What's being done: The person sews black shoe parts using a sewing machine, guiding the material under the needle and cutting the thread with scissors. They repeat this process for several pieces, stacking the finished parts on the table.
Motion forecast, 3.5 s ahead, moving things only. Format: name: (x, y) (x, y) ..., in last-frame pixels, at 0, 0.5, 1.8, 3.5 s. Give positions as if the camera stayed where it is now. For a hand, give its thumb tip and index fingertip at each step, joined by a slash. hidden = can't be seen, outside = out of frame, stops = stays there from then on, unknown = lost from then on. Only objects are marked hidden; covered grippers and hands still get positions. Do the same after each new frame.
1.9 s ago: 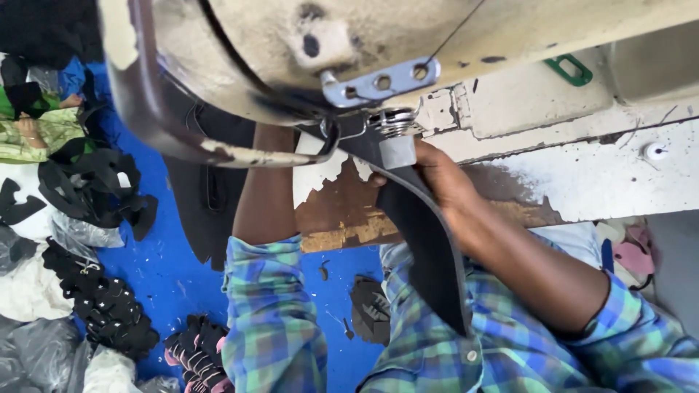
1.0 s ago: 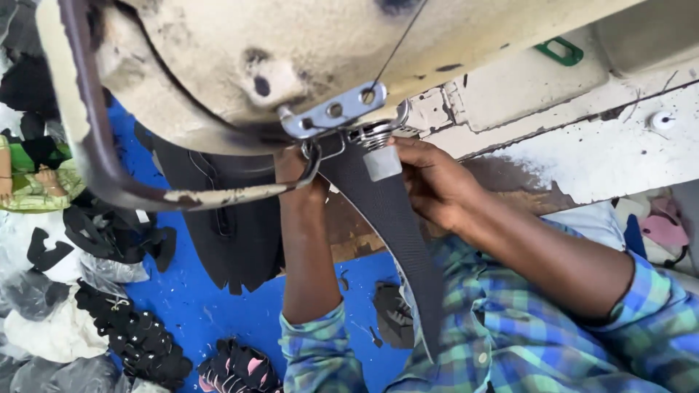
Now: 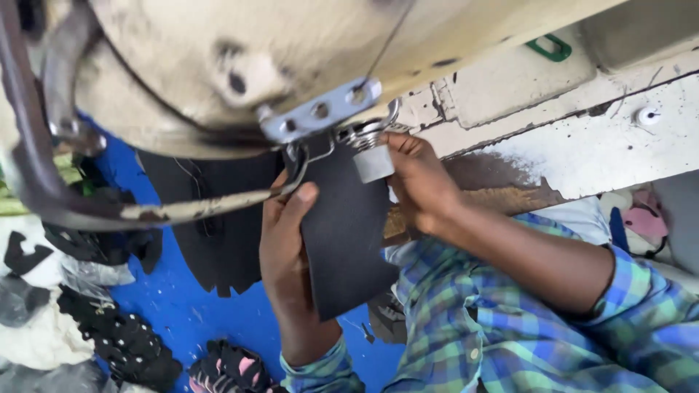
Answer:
black fabric shoe upper: (344, 202) (345, 216) (331, 186) (279, 132)
left hand: (304, 179)/(305, 151) (328, 193)/(324, 166) (305, 182)/(304, 169) (298, 147)/(269, 133)
right hand: (378, 148)/(372, 151) (390, 163)/(368, 151) (366, 159)/(374, 164) unknown

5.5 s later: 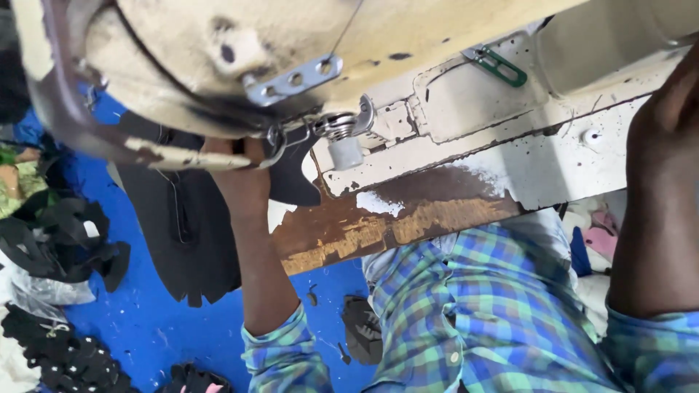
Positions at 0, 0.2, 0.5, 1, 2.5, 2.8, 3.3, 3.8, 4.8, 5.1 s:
black fabric shoe upper: (286, 164) (249, 183) (209, 177) stops
black fabric shoe upper: (186, 213) (186, 213) (186, 213) (173, 242) (370, 191) (367, 191) (370, 189) (344, 277) (353, 332) (349, 355)
left hand: (253, 126)/(243, 127) (249, 156)/(230, 147) (258, 236)/(205, 216) (220, 257)/(206, 256) (366, 222)/(364, 221) (362, 225)/(355, 213) (371, 221)/(368, 216) (292, 250)/(288, 247) (381, 323)/(361, 297) (369, 332)/(356, 313)

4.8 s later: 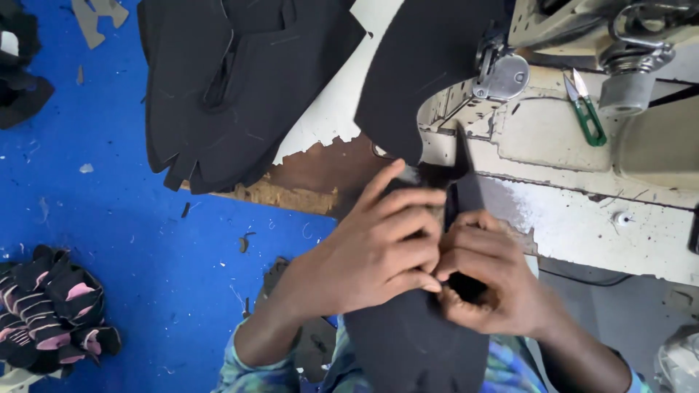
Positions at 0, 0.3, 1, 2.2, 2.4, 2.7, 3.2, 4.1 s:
black fabric shoe upper: (426, 300) (416, 321) (397, 288) (443, 219) (440, 229) (445, 252) (438, 262) (436, 241)
left hand: (436, 305)/(425, 270) (423, 308)/(411, 283) (373, 322)/(360, 307) (427, 252)/(432, 249) (430, 270)/(425, 268) (428, 297)/(433, 286) (432, 316)/(434, 311) (421, 289)/(415, 280)
right hand: (448, 295)/(449, 283) (449, 303)/(446, 291) (444, 219)/(442, 212) (439, 258)/(444, 242) (442, 276)/(443, 264) (446, 302)/(452, 296) (445, 309)/(452, 307) (440, 297)/(443, 282)

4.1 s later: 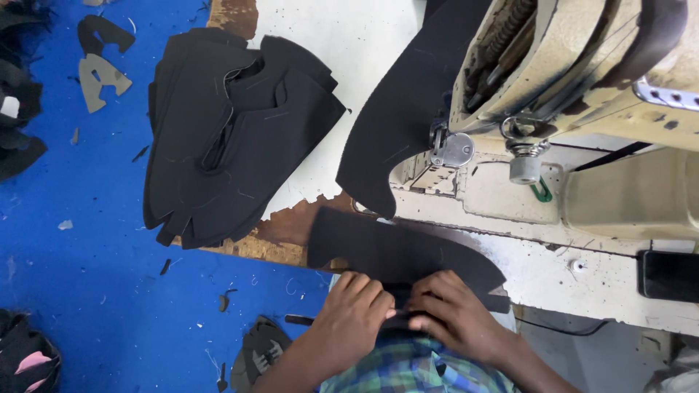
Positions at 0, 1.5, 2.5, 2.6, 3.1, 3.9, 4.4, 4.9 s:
black fabric shoe upper: (404, 267) (390, 177) (393, 188) (389, 194) (397, 194) (396, 171) (392, 160) (397, 188)
left hand: (393, 315)/(387, 307) (377, 186)/(342, 146) (379, 155)/(381, 140) (378, 151)/(380, 136) (389, 165)/(367, 130) (402, 185)/(394, 160) (400, 187)/(394, 165) (390, 173)/(386, 159)
right hand: (411, 322)/(413, 307) (417, 185)/(407, 193) (421, 170)/(412, 176) (422, 168)/(412, 175) (428, 173)/(417, 179) (423, 196)/(419, 191) (427, 195)/(427, 199) (421, 191)/(415, 209)

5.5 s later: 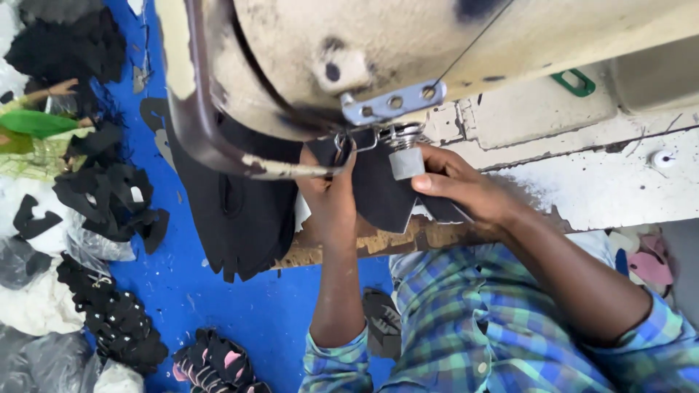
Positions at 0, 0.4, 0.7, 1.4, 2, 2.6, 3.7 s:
black fabric shoe upper: (377, 180) (380, 183) (381, 190) (387, 184) (403, 194) (404, 178) (400, 188)
left hand: (353, 153)/(337, 142) (355, 141)/(342, 142) (358, 141)/(348, 144) (354, 137)/(343, 133) (390, 160)/(390, 143) (395, 171)/(395, 154) (409, 207)/(411, 194)
right hand: (414, 183)/(393, 166) (425, 177)/(394, 164) (427, 173)/(396, 156) (430, 166)/(403, 154) (434, 185)/(431, 177) (436, 172)/(436, 166) (389, 253)/(395, 228)

